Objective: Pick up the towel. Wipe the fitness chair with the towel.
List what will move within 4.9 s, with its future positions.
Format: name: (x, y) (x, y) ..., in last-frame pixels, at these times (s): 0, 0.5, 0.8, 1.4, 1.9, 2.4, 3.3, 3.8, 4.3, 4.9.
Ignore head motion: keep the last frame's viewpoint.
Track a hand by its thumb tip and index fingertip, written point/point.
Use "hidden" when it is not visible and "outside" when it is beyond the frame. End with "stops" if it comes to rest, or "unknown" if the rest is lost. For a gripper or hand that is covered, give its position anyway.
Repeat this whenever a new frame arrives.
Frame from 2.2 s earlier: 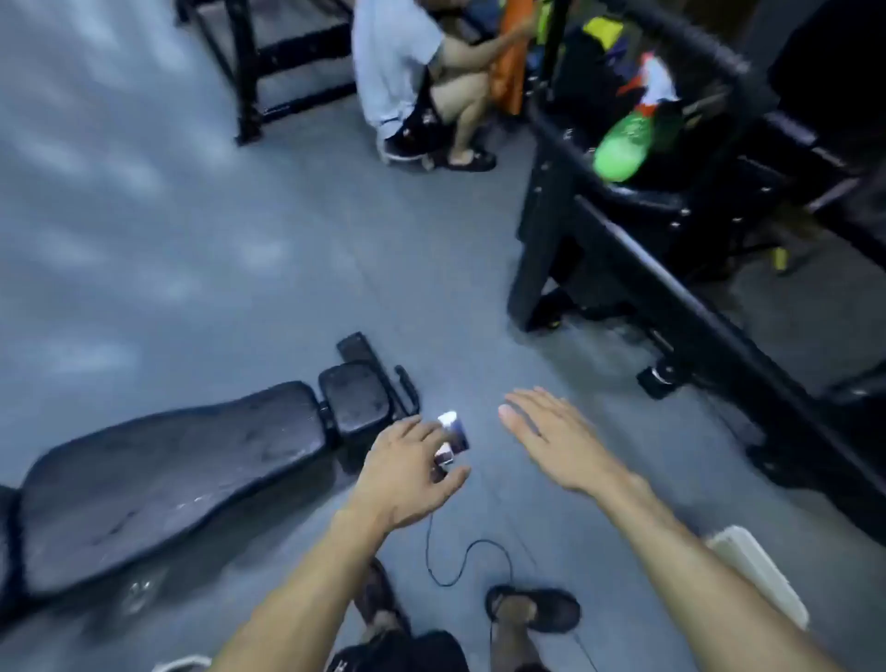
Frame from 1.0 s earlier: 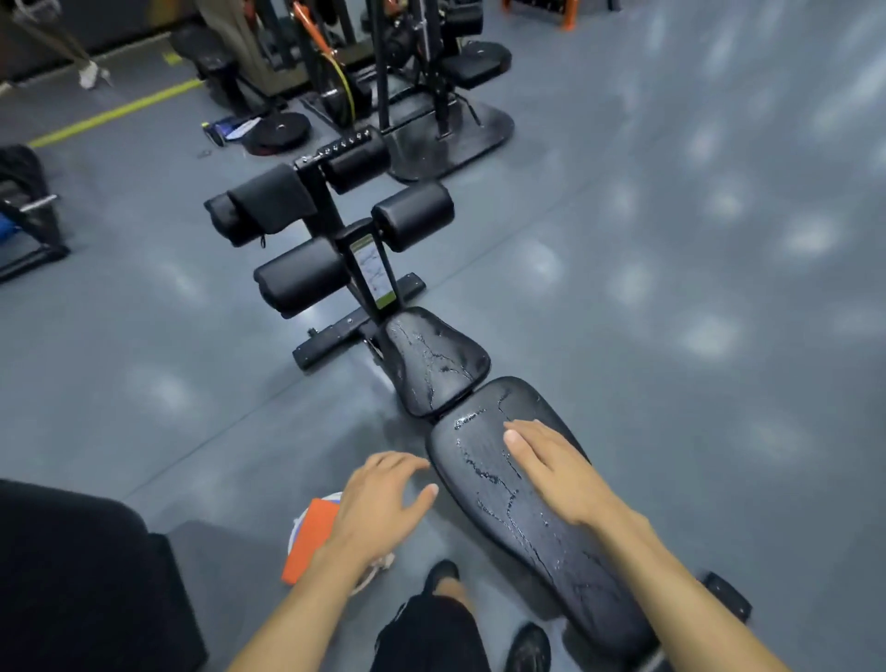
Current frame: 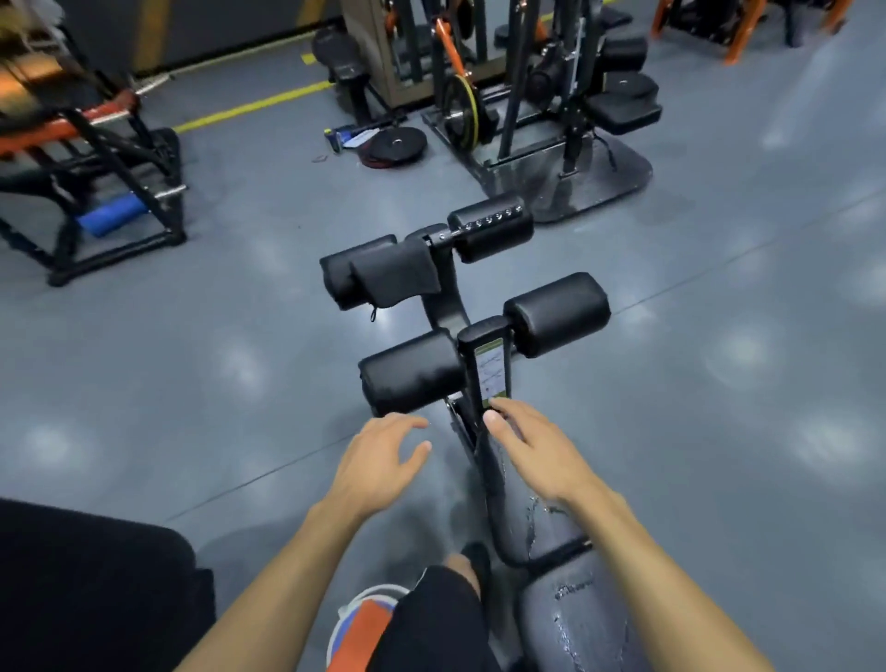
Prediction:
dark gray towel: (397, 272) (397, 272) (397, 272) (397, 293) (439, 346) (526, 465) (543, 497) (522, 517) (517, 469) (531, 478)
left hand: (425, 443)/(426, 427) (361, 303)/(364, 303) (350, 271)/(354, 279) (362, 265)/(368, 273) (399, 314)/(405, 314) (498, 431)/(496, 433) (514, 474)/(520, 473) (494, 499)/(500, 499) (488, 454)/(493, 452) (506, 456)/(510, 452)
right hand: (490, 414)/(487, 401) (427, 293)/(426, 279) (413, 249)/(421, 245) (403, 261)/(404, 262) (462, 327)/(455, 330) (561, 476)/(553, 470) (544, 530)/(553, 520) (537, 550)/(536, 541) (544, 497)/(538, 489) (534, 501)/(545, 501)

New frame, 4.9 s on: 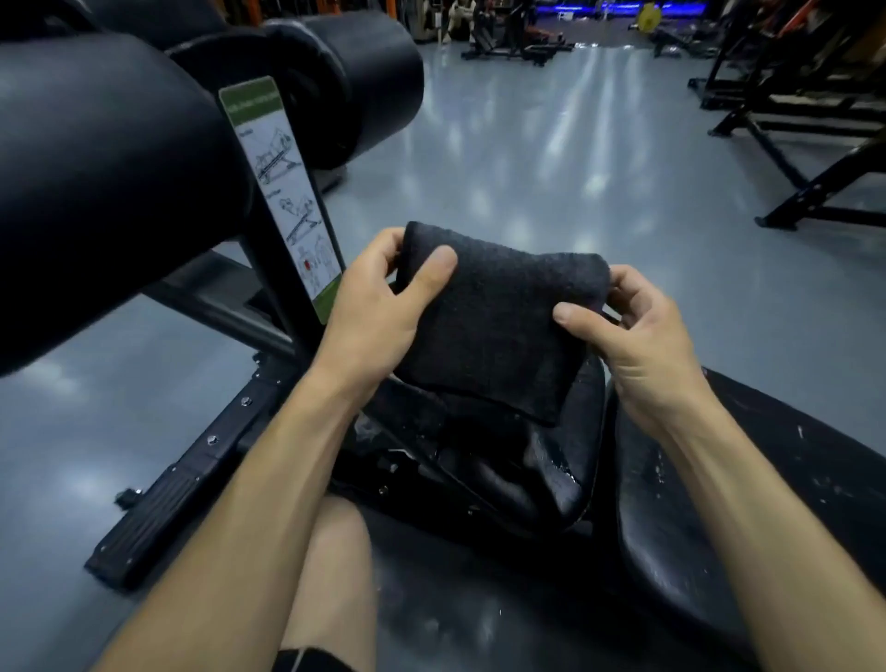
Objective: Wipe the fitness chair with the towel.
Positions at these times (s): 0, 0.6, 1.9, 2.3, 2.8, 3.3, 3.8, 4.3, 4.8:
dark gray towel: (498, 321) (514, 530) (522, 493) (519, 488) (510, 493) (468, 456) (397, 390) (422, 415) (384, 381)
left hand: (448, 249)/(445, 251) (458, 451)/(443, 418) (338, 411)/(345, 410) (307, 435)/(310, 440) (331, 436)/(339, 440) (322, 418)/(338, 410) (295, 414)/(319, 390) (270, 399)/(302, 376) (262, 395)/(298, 372)
right hand: (552, 313)/(572, 289) (604, 524)/(557, 482) (438, 545)/(535, 465) (429, 501)/(530, 428) (443, 502)/(522, 444) (412, 481)/(461, 416) (334, 399)/(374, 338) (368, 428)/(405, 367) (334, 416)/(361, 352)

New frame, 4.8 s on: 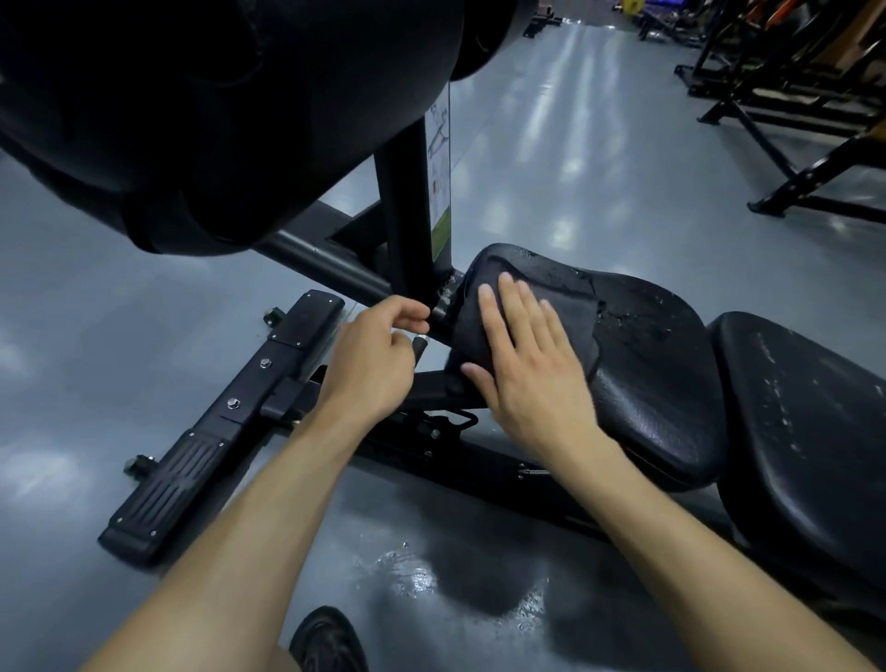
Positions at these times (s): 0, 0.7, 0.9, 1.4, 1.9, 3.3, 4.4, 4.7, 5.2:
dark gray towel: (523, 321) (513, 285) (534, 309) (662, 435) (663, 357) (666, 391) (507, 281) (629, 303) (536, 281)
left hand: (390, 333)/(428, 309) (412, 325)/(430, 306) (431, 330)/(452, 311) (460, 333)/(475, 305) (479, 330)/(468, 289) (482, 300)/(472, 277) (474, 306)/(463, 282) (475, 306)/(468, 277) (475, 308)/(472, 276)
right hand: (465, 359)/(492, 290) (443, 300)/(486, 234) (470, 327)/(522, 255) (601, 433)/(660, 375) (658, 314)/(691, 301) (640, 360)/(661, 307) (481, 244)/(492, 225) (616, 265)/(618, 268) (519, 235)/(524, 246)

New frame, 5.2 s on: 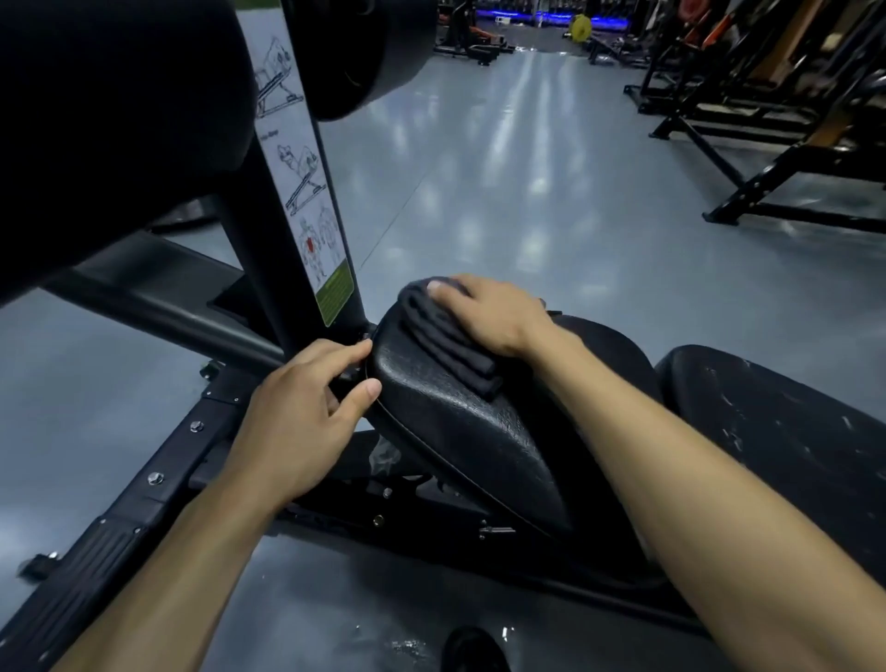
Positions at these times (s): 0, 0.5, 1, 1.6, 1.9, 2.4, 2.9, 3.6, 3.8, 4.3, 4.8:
dark gray towel: (460, 333) (538, 345) (530, 411) (374, 292) (369, 303) (342, 398) (369, 313) (348, 398) (384, 292) (342, 375) (550, 439)
left hand: (374, 381)/(373, 341) (374, 379)/(371, 334) (329, 438)/(359, 419) (277, 372)/(298, 372) (236, 374)/(262, 376) (225, 383)/(251, 390) (202, 388)/(226, 396) (239, 368)/(266, 374) (232, 372)/(257, 378) (215, 384)/(244, 389) (361, 426)/(389, 428)
right hand: (430, 286)/(446, 292) (515, 308)/(522, 310) (464, 489)/(507, 339) (354, 311)/(384, 304) (352, 318)/(384, 316) (330, 437)/(356, 414) (344, 319)/(385, 323) (341, 443)/(330, 421) (365, 295)/(393, 310) (304, 420)/(340, 411) (542, 445)/(520, 432)

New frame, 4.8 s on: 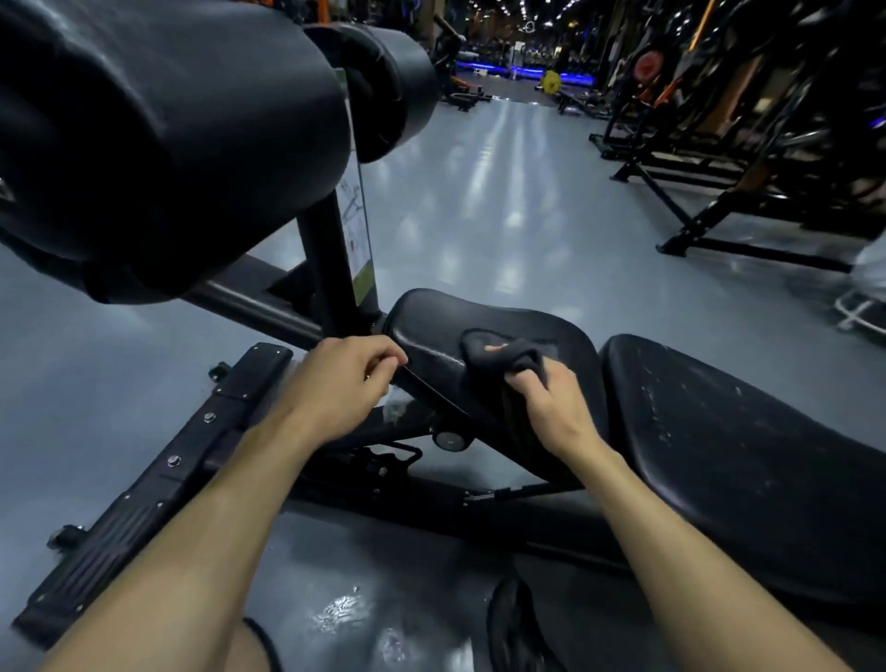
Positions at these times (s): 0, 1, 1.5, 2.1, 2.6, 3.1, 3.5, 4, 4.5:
dark gray towel: (515, 371) (558, 314) (559, 319) (433, 281) (501, 298) (388, 291) (379, 304) (383, 294) (390, 359)
left hand: (393, 355)/(410, 359) (411, 324)/(423, 323) (395, 321)/(408, 319) (387, 322)/(400, 321) (355, 323)/(370, 322) (323, 320)/(338, 321) (307, 319)/(325, 322) (303, 323)/(323, 325) (330, 326)/(349, 328)
right hand: (509, 371)/(495, 371) (544, 303)/(562, 328) (547, 307)/(566, 329) (422, 275)/(438, 299) (486, 288)/(502, 313) (371, 297)/(400, 307) (362, 311)/(392, 318) (373, 289)/(402, 301) (371, 393)/(393, 394)

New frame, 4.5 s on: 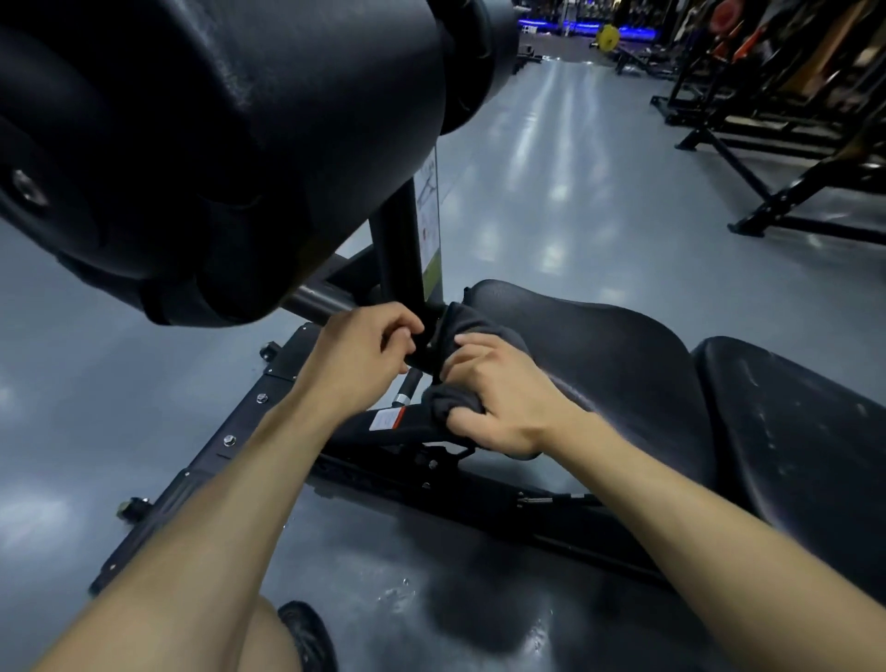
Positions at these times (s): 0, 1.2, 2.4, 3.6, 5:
dark gray towel: (468, 367) (540, 391) (641, 472) (684, 568) (793, 500)
left hand: (401, 327)/(420, 330) (417, 341)/(439, 343) (516, 368)/(544, 374) (605, 416)/(634, 426) (669, 418)/(696, 429)
right hand: (447, 407)/(468, 407) (494, 427)/(522, 346) (601, 494)/(635, 430) (733, 554)/(712, 533) (730, 475)/(774, 420)

